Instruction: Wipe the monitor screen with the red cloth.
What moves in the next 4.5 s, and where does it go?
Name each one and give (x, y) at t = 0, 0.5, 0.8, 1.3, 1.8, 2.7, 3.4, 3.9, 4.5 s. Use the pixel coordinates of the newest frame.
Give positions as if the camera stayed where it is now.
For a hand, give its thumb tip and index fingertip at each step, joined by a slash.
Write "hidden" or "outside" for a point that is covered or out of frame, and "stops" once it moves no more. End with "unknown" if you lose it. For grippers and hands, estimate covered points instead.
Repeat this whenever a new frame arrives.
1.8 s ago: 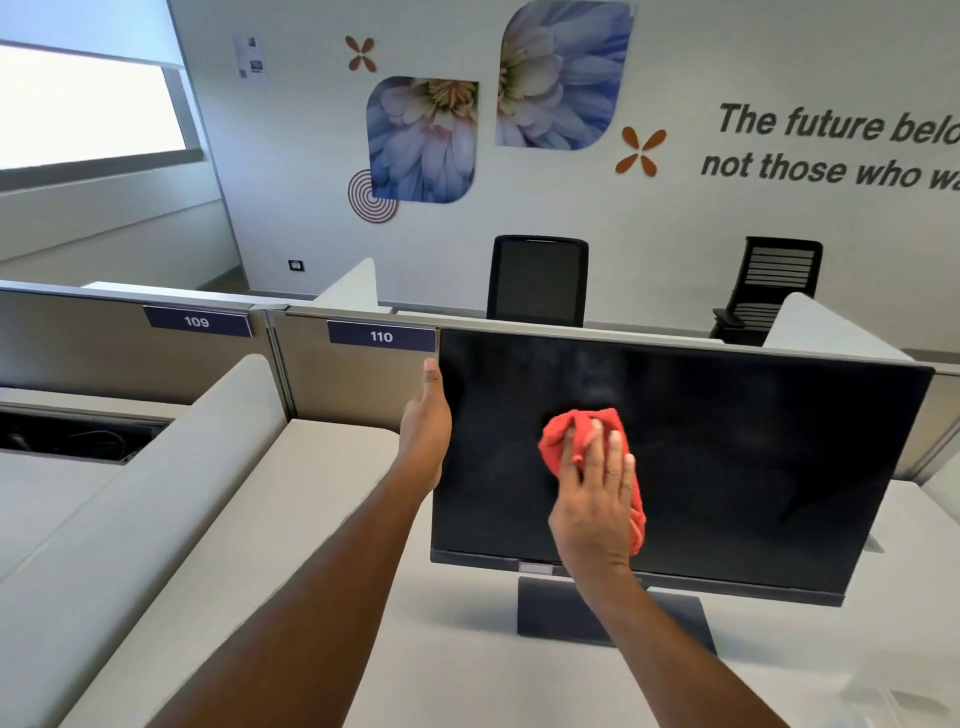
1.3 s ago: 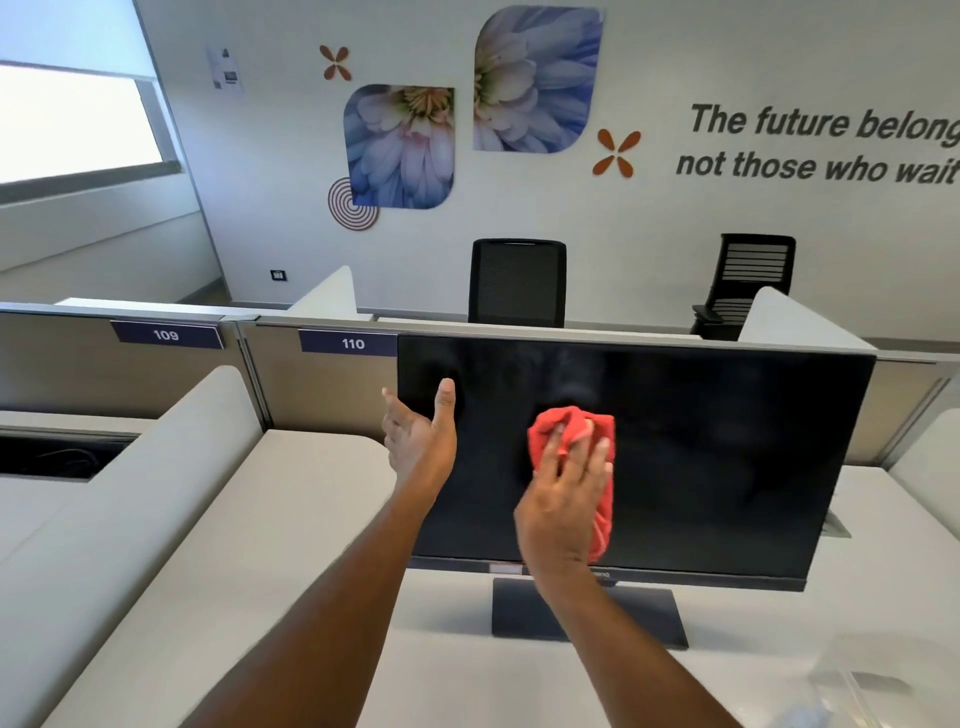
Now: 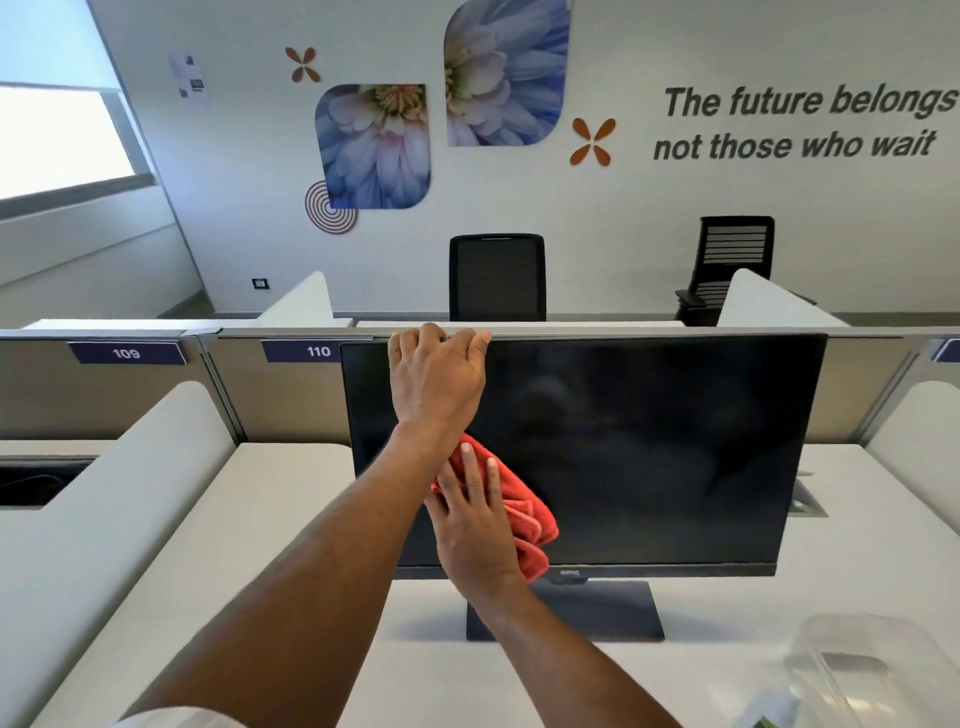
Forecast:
red cloth: (502, 507) (681, 496) (613, 485) (738, 500) (683, 483) (760, 514) (766, 493) (738, 501) (663, 492)
left hand: (479, 332)/(467, 341) (483, 329)/(471, 342) (564, 331)/(555, 345) (580, 330)/(573, 345) (645, 333)/(627, 337) (641, 331)/(627, 336) (644, 335)/(625, 329) (631, 345)/(618, 321) (455, 379)/(425, 338)
right hand: (432, 520)/(427, 466) (661, 506)/(692, 464) (581, 509)/(593, 449) (711, 508)/(741, 465) (653, 517)/(658, 450) (735, 527)/(763, 482) (745, 500)/(771, 457) (711, 508)/(740, 468) (632, 507)/(654, 461)

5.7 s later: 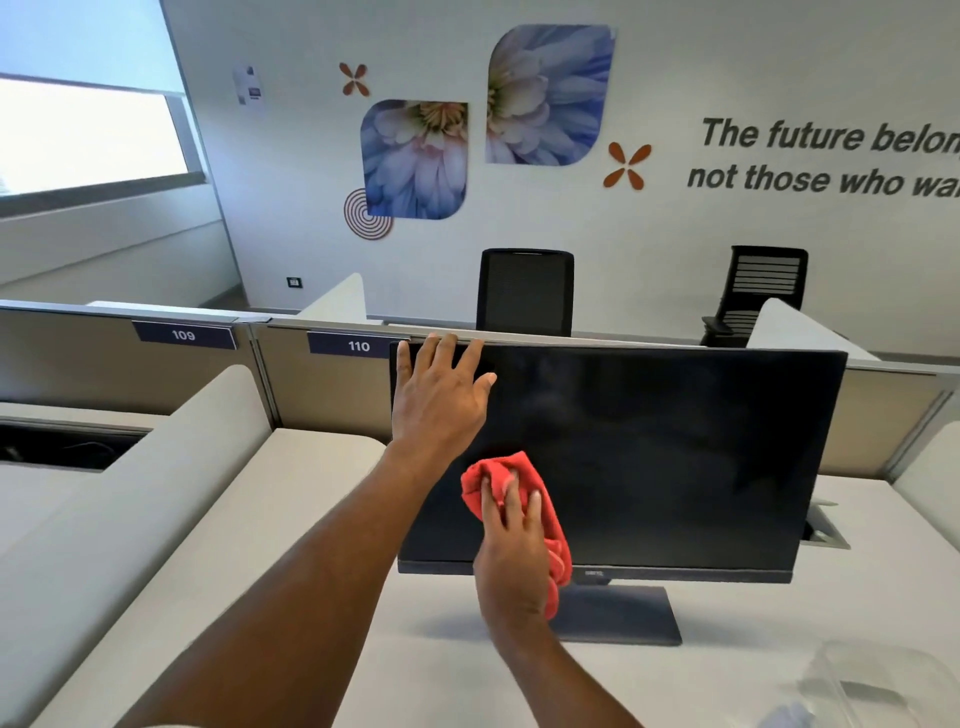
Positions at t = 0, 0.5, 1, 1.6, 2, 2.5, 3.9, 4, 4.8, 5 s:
red cloth: (519, 518) (646, 486) (537, 483) (488, 524) (481, 508) (481, 531) (587, 576) (572, 569) (598, 571) (578, 579)
left hand: (486, 370)/(474, 333) (489, 368)/(477, 336) (472, 371)/(469, 335) (402, 420)/(399, 399) (394, 462)/(419, 464) (395, 462)/(419, 469) (440, 509)/(399, 549) (454, 511)/(421, 548) (479, 536)/(437, 540) (493, 558)/(457, 555)
right hand: (489, 551)/(493, 487) (613, 498)/(637, 457) (520, 508)/(525, 454) (434, 555)/(413, 499) (439, 531)/(417, 479) (420, 558)/(404, 514) (548, 590)/(576, 540) (527, 598)/(545, 538) (556, 594)/(586, 539) (537, 623)/(545, 556)

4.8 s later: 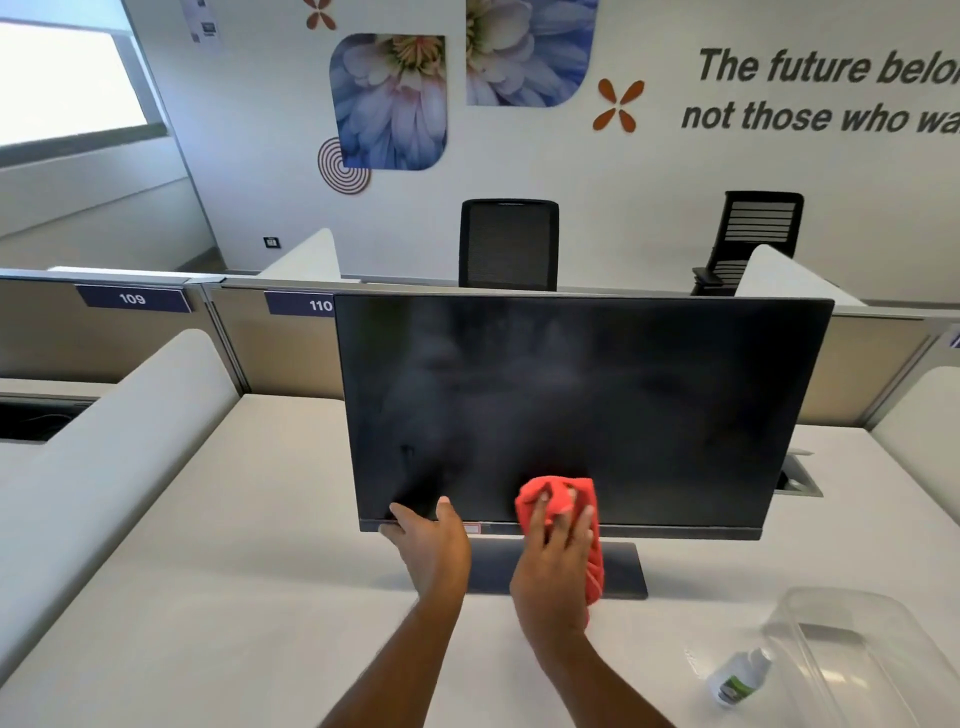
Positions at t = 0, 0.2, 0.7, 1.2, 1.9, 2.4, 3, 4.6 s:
red cloth: (564, 528) (544, 537) (569, 531) (611, 532) (537, 505) (553, 534) (542, 536) (741, 547)
left hand: (440, 499)/(400, 504) (456, 519)/(421, 518) (469, 522)/(412, 521) (465, 520)/(434, 516) (485, 528)/(480, 509) (465, 532)/(476, 516) (477, 534)/(499, 517) (521, 527)/(521, 522)
right hand: (522, 552)/(552, 498) (503, 580)/(511, 515) (519, 578)/(537, 502) (587, 571)/(595, 512) (482, 525)/(489, 472) (497, 573)/(477, 523) (479, 571)/(478, 512) (724, 532)/(769, 508)

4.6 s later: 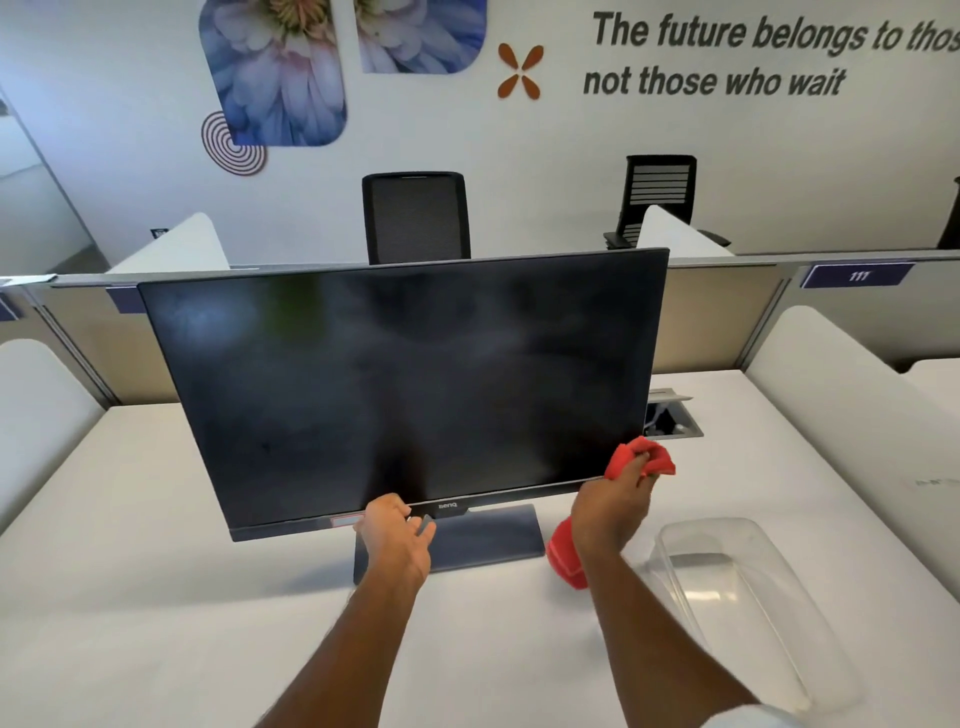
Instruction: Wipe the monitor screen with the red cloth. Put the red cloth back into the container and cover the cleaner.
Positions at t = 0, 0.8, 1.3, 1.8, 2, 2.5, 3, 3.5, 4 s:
red cloth: (618, 495) (552, 506) (499, 515) (522, 632) (527, 654) (551, 692) (565, 699) (548, 698) (680, 596)

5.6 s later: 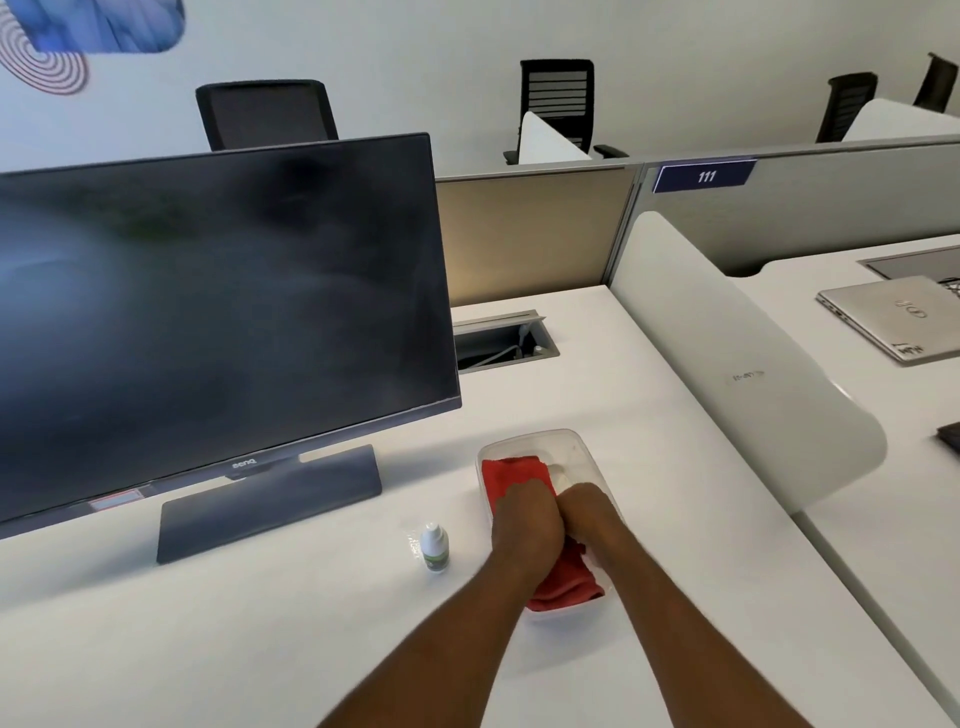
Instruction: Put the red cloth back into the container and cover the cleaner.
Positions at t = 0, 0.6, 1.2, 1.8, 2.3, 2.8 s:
red cloth: (540, 533) (535, 541) (531, 554) stops
small white cleaner spray bottle: (434, 546) (434, 546) (432, 546) (460, 466) (577, 478) (595, 511)
left hand: (537, 505)/(543, 511) (526, 480)/(528, 466) (437, 546)/(429, 518) (465, 463)/(473, 455) (560, 482)/(577, 501) (579, 521)/(595, 525)
right hand: (552, 504)/(553, 519) (540, 507)/(555, 507) (441, 555)/(442, 521) (455, 446)/(467, 436) (576, 461)/(580, 464) (599, 505)/(604, 505)

